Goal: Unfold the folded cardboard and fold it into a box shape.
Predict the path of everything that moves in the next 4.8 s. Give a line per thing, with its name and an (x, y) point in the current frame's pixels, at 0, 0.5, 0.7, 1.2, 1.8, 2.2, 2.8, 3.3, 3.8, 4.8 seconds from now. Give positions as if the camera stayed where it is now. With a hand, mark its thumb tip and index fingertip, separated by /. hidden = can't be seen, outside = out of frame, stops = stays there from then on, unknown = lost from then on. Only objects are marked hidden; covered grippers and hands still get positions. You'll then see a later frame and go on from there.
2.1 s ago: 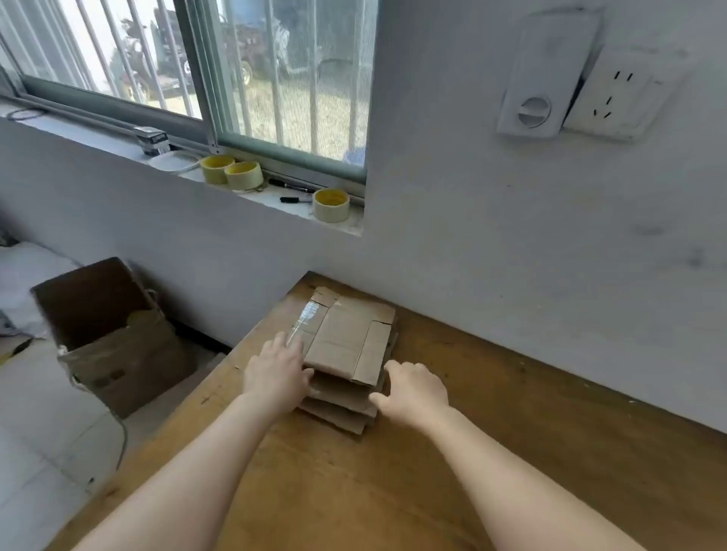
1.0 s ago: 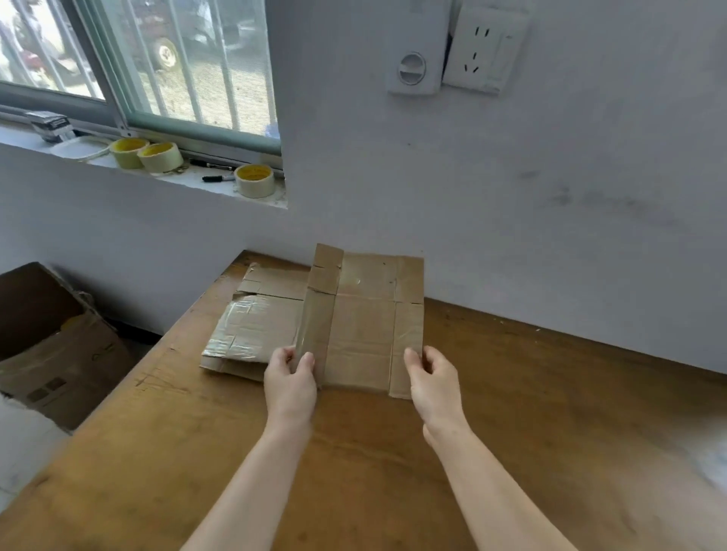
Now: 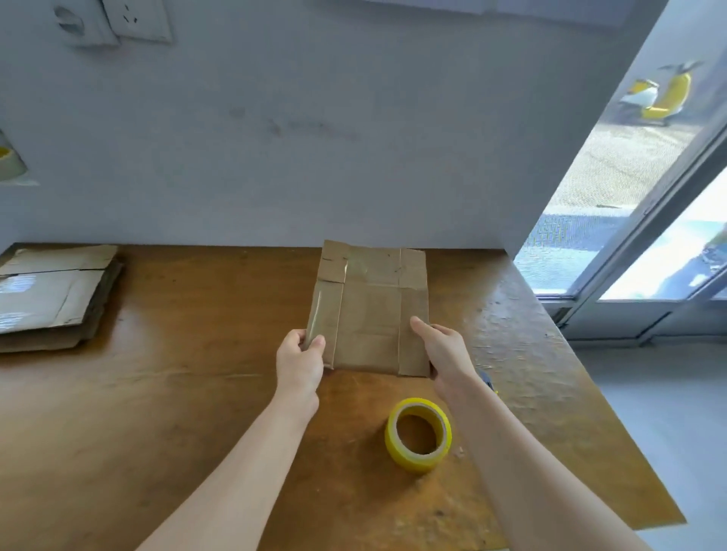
small brown cardboard box: (370, 309) (444, 308) (458, 306) (440, 320) (403, 309) (407, 313) (400, 318) (406, 321) (395, 333) (388, 332)
left hand: (318, 338)/(313, 332) (453, 315)/(424, 302) (491, 315)/(445, 315) (417, 329)/(418, 340) (368, 277)/(361, 271) (391, 288)/(369, 274) (382, 302)/(380, 305) (398, 303)/(389, 302) (374, 319)/(366, 303) (414, 397)/(411, 396)
right hand: (406, 314)/(408, 326) (455, 309)/(455, 315) (449, 300)/(453, 322) (455, 313)/(464, 290) (430, 300)/(424, 283) (422, 299)/(428, 289) (419, 313)/(411, 299) (416, 301)/(420, 311) (406, 321)/(405, 302) (406, 323)/(394, 318)

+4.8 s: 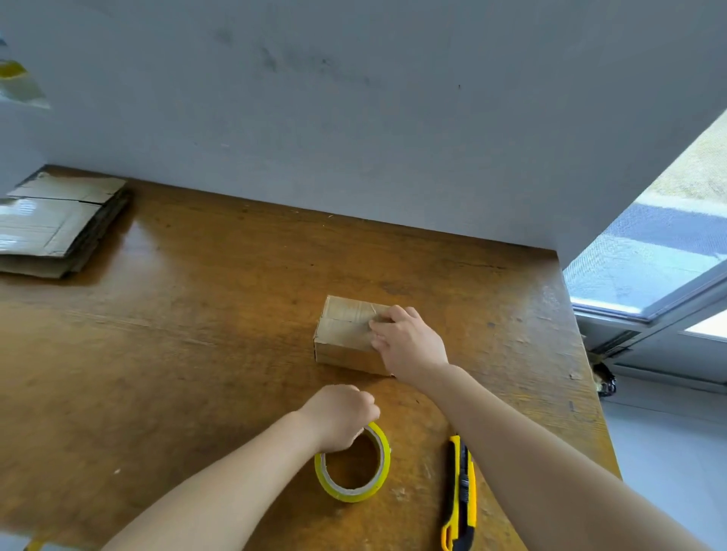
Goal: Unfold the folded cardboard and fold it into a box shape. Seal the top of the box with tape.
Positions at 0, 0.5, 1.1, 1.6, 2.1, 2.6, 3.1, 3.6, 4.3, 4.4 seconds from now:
small brown cardboard box: (354, 335) (355, 353) (363, 346) (357, 344) stops
yellow tape roll: (353, 461) (371, 332) (380, 310) (363, 310) (365, 314) (374, 309) (348, 309) stops
left hand: (365, 417)/(363, 414) (344, 310)/(344, 303) (325, 326)/(327, 285) (323, 295)/(338, 305) (319, 300)/(325, 309) (304, 299)/(311, 312) (295, 317)/(302, 322) (307, 321)/(313, 325) (296, 324)/(304, 313) (298, 314)/(305, 303)
right hand: (376, 331)/(368, 319) (387, 329)/(370, 318) (362, 286)/(375, 299) (341, 292)/(350, 298) (342, 291)/(355, 302) (342, 279)/(368, 281) (312, 287)/(345, 296) (311, 281)/(340, 288) stops

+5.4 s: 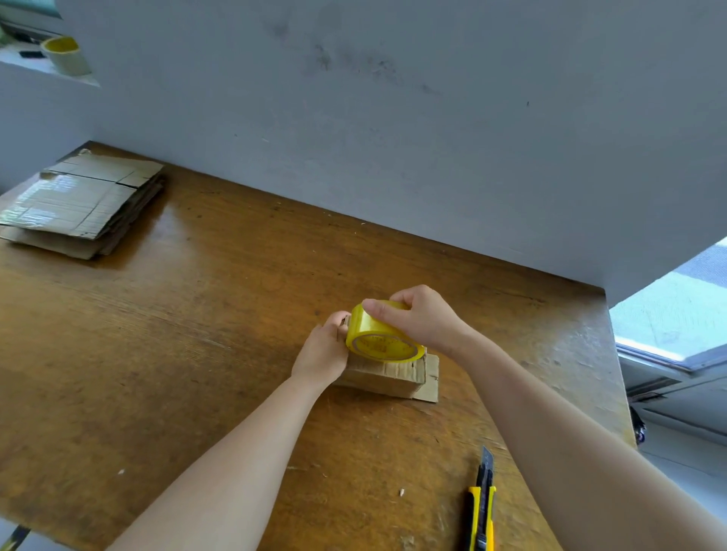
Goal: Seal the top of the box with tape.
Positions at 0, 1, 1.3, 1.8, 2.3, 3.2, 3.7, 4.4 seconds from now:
small brown cardboard box: (383, 370) (387, 357) (388, 356) (387, 354) (387, 351) (376, 326) (378, 321) (407, 315)
yellow tape roll: (385, 333) (463, 367) (464, 367) (460, 379) (447, 391) (418, 404) (408, 382) (378, 388)
left hand: (342, 329)/(353, 315) (341, 324)/(341, 308) (341, 325)/(341, 308) (358, 323)/(338, 312) (417, 362)/(398, 317) (390, 327)/(388, 296) (390, 338)/(397, 293) (359, 341)/(355, 322)
right hand: (362, 298)/(379, 323) (428, 325)/(445, 326) (429, 328)/(445, 333) (426, 334)/(446, 355) (423, 339)/(442, 342) (397, 360)/(411, 378) (392, 380)/(394, 371) (360, 383)/(361, 371)

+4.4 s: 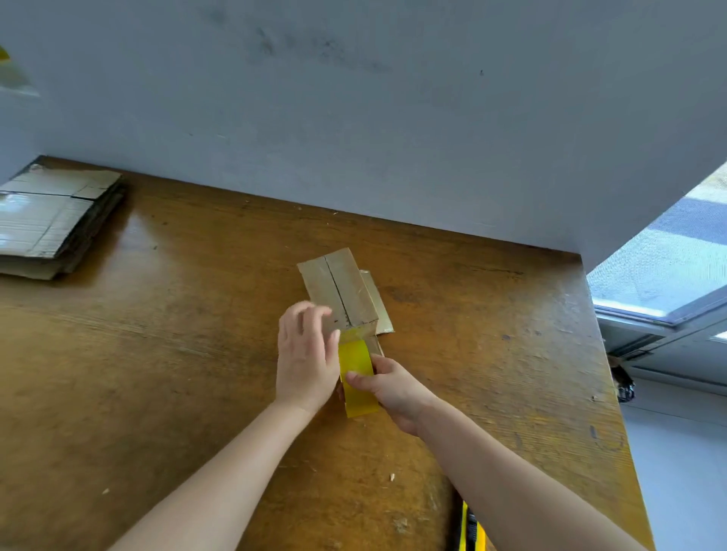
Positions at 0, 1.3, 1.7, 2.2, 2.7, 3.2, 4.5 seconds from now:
small brown cardboard box: (342, 302) (342, 302) (342, 302) (342, 302) (342, 302) (342, 302) (375, 289)
yellow and black utility knife: (471, 528) (471, 528) (482, 547) (456, 470) (441, 363) (432, 344) (423, 396)
left hand: (334, 333)/(329, 315) (366, 333)/(362, 288) (367, 334)/(377, 314) (367, 342)/(376, 309) (372, 342)/(379, 301) (373, 343)/(381, 300) (374, 343)/(376, 290)
right hand: (339, 375)/(341, 363) (378, 355)/(382, 366) (427, 465)/(472, 464) (439, 443)/(444, 431) (412, 339)/(416, 336) (420, 333)/(409, 327) (365, 317)/(383, 287)

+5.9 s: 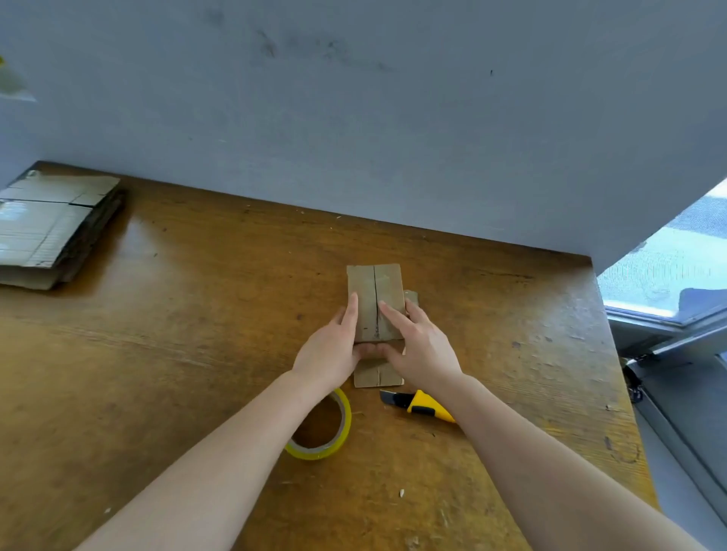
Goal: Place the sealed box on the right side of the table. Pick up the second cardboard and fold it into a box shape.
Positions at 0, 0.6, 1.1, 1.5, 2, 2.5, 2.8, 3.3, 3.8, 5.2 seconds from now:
small brown cardboard box: (376, 317) (375, 312) (373, 306) (358, 304) (390, 308) (514, 294) (571, 278) (578, 263) stops
left hand: (372, 340)/(354, 284) (369, 335)/(350, 283) (342, 332)/(318, 309) (340, 313)/(348, 313) (353, 317)/(357, 301) (505, 309)/(488, 277) (577, 294)/(559, 261) (592, 264)/(577, 240) (555, 281)/(535, 257) outside
right hand: (381, 341)/(384, 296) (401, 329)/(415, 290) (395, 301)/(402, 290) (361, 335)/(349, 321) (421, 313)/(427, 292) (560, 313)/(560, 297) (628, 297)/(619, 281) (609, 275)/(599, 275) (607, 279)/(607, 260) outside

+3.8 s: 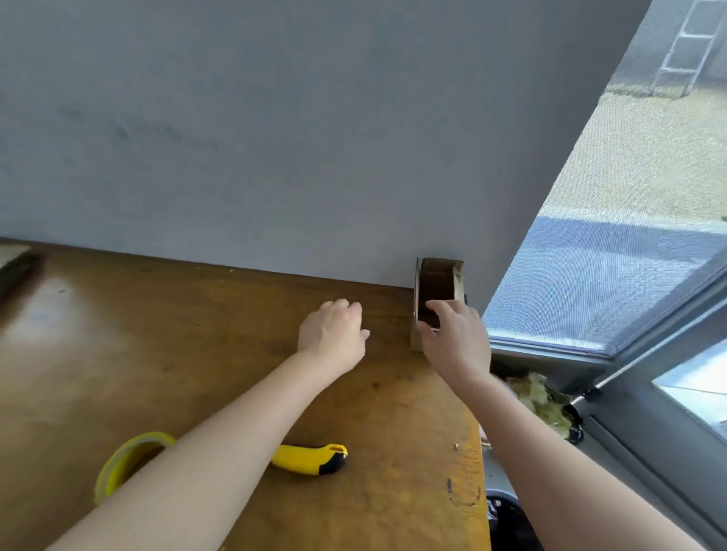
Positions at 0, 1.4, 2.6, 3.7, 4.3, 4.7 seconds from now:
flat cardboard with shiny tape patches: (10, 256) (10, 256) (10, 256) (11, 302) (112, 337) (185, 361)
left hand: (368, 321)/(358, 300) outside outside outside outside outside/(4, 411)
right hand: (421, 317)/(430, 299) outside outside outside (11, 405)/(15, 409) (80, 441)/(88, 435)

